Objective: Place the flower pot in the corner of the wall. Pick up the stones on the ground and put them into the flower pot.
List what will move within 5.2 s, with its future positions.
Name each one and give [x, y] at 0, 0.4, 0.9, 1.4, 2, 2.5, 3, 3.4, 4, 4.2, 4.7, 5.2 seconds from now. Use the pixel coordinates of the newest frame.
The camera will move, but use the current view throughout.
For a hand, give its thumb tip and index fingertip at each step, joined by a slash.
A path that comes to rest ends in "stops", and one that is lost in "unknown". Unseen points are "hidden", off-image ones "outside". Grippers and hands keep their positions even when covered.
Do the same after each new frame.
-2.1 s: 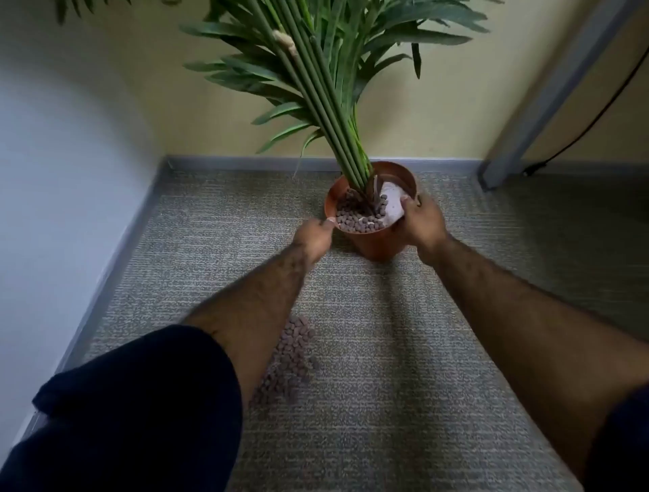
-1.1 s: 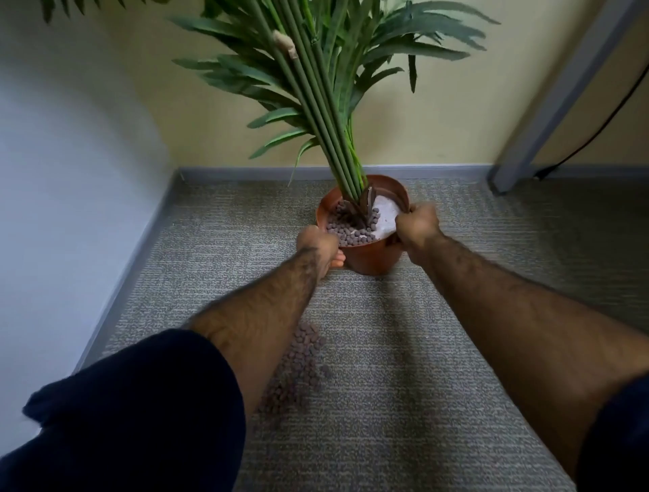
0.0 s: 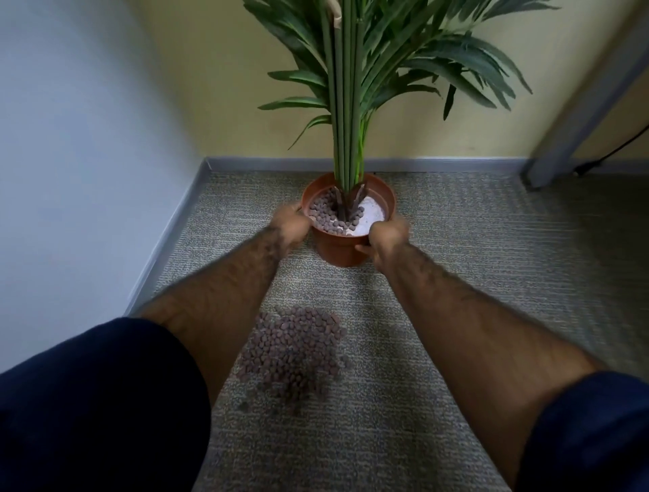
handful of brown pebbles: [294, 353] [294, 353] [294, 353] [287, 350] [294, 345] [292, 345] [292, 338] [295, 341] [296, 347] [296, 348] [331, 336] [319, 294]
left hand: [313, 220]/[314, 207] [240, 303]/[229, 285] [249, 374]/[218, 354] [281, 393]/[243, 359] [271, 354]/[247, 322] [292, 373]/[272, 330] [281, 350]/[268, 346] [284, 349]/[275, 352] [293, 367]/[281, 362] [291, 361]/[282, 362] [265, 319]/[265, 347] [284, 278]/[295, 274]
right hand: [377, 232]/[378, 215] [372, 252]/[373, 250] [331, 371]/[358, 335] [297, 406]/[319, 342] [314, 347]/[336, 309] [294, 374]/[309, 323] [305, 348]/[313, 340] [306, 351]/[316, 344] [303, 357]/[315, 349] [303, 352]/[314, 350] [340, 306]/[336, 322] [342, 276]/[329, 273]

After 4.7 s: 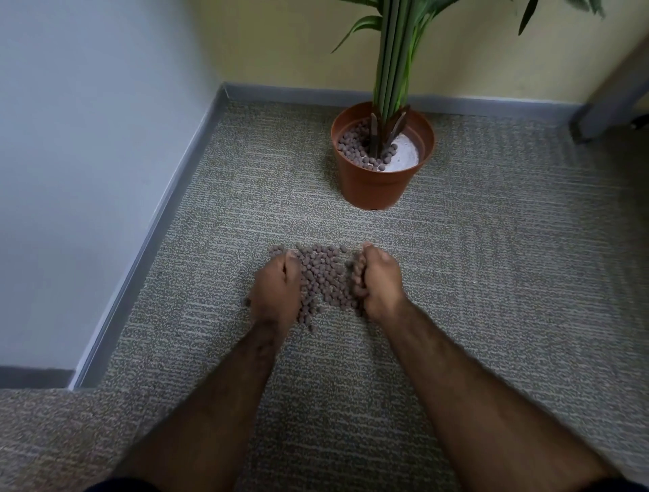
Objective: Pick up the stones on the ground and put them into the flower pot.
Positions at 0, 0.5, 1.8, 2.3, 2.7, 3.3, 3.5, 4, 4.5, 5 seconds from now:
handful of brown pebbles: [355, 276] [346, 232] [394, 155] hidden hidden hidden hidden hidden hidden hidden
left hand: [290, 253]/[290, 279] [311, 212]/[326, 207] [245, 274]/[240, 272] [285, 268]/[272, 250] [311, 262]/[308, 246] [312, 292]/[298, 250] [312, 283]/[311, 252] [314, 303]/[309, 265] [315, 279]/[306, 275] [308, 250]/[300, 265]
right hand: [366, 247]/[362, 261] [373, 213]/[362, 208] [393, 236]/[387, 229] [348, 272]/[357, 251] [323, 273]/[313, 246] [313, 297]/[314, 253] [317, 286]/[318, 260] [320, 305]/[321, 265] [322, 281]/[332, 278] [329, 257]/[335, 262]

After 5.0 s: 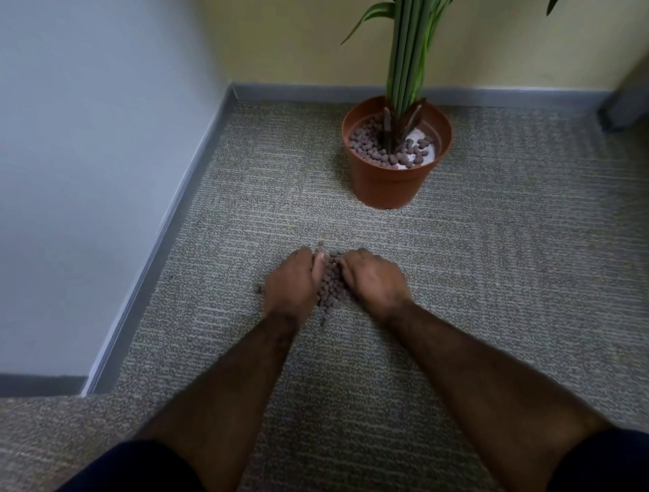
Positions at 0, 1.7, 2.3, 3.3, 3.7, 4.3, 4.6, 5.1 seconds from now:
handful of brown pebbles: [331, 279] [411, 152] [401, 151] hidden hidden hidden hidden hidden
left hand: [320, 252]/[311, 267] [350, 80]/[389, 103] [247, 288]/[224, 289] [311, 261]/[303, 242] [325, 319]/[293, 272] [330, 291]/[322, 261] [327, 286]/[318, 276] [327, 283]/[323, 277]
right hand: [342, 260]/[348, 264] [463, 105]/[419, 101] [403, 271]/[417, 259] [323, 257]/[320, 233] [353, 313]/[357, 256] [333, 296]/[328, 260] [333, 290]/[341, 279] [333, 291]/[344, 277]

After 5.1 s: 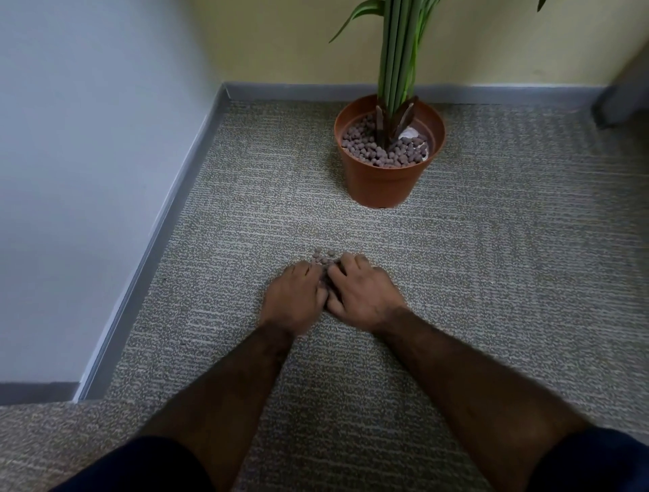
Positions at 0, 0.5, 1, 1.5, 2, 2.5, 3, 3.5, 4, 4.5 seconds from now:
handful of brown pebbles: [327, 278] [328, 280] [388, 255] [380, 176] [385, 163] [390, 150] hidden hidden hidden hidden
handful of brown pebbles: hidden hidden hidden hidden hidden [339, 281] [339, 281] [330, 288] [325, 298] [328, 286]
left hand: [321, 284]/[317, 278] [318, 264]/[313, 274] [306, 226]/[321, 235] [340, 155]/[354, 148] [358, 108]/[392, 100] [338, 144]/[364, 156] [317, 286]/[296, 263] [329, 270]/[328, 245] [327, 311]/[309, 267] [324, 284]/[320, 275]
right hand: [327, 291]/[339, 278] [332, 272]/[342, 275] [397, 235]/[394, 236] [407, 169]/[390, 153] [451, 108]/[411, 103] [455, 152]/[431, 147] [343, 287]/[362, 260] [334, 284]/[330, 248] [328, 322]/[333, 267] [329, 290]/[335, 281]

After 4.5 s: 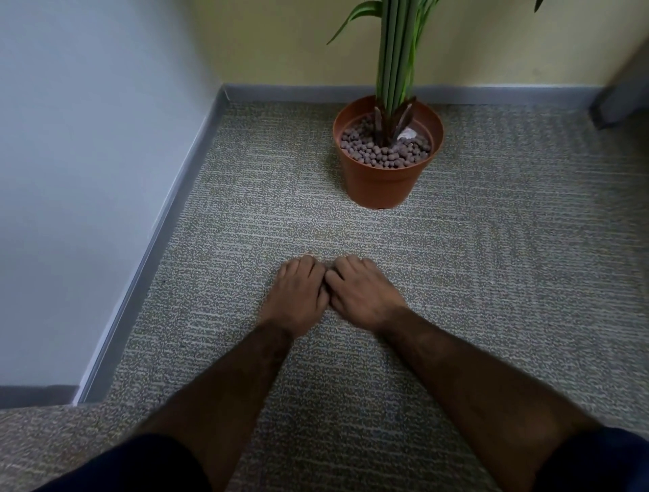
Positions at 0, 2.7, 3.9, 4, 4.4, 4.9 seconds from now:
handful of brown pebbles: [328, 287] [414, 145] hidden hidden hidden hidden
small handful of brown pebbles: hidden hidden [329, 293] [318, 293] [317, 299] [323, 287]
left hand: [324, 285]/[320, 276] [356, 137]/[381, 148] [323, 291]/[327, 266] [318, 301]/[315, 274] [322, 303]/[310, 276] [318, 288]/[311, 285]
right hand: [329, 291]/[335, 282] [462, 172]/[444, 163] [339, 298]/[326, 267] [352, 301]/[341, 268] [324, 307]/[318, 274] [326, 290]/[333, 280]

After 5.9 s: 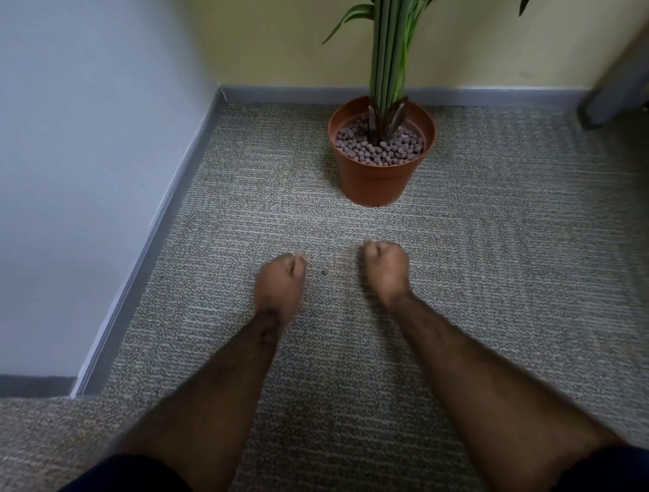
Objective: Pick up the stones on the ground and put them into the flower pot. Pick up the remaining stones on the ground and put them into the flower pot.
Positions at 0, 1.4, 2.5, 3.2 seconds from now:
left hand: [300, 253]/[293, 280] [305, 117]/[333, 137] [297, 298]/[303, 293] [369, 141]/[375, 140]
right hand: [367, 239]/[367, 263] [409, 134]/[395, 129] [331, 275]/[328, 277] [375, 142]/[379, 149]

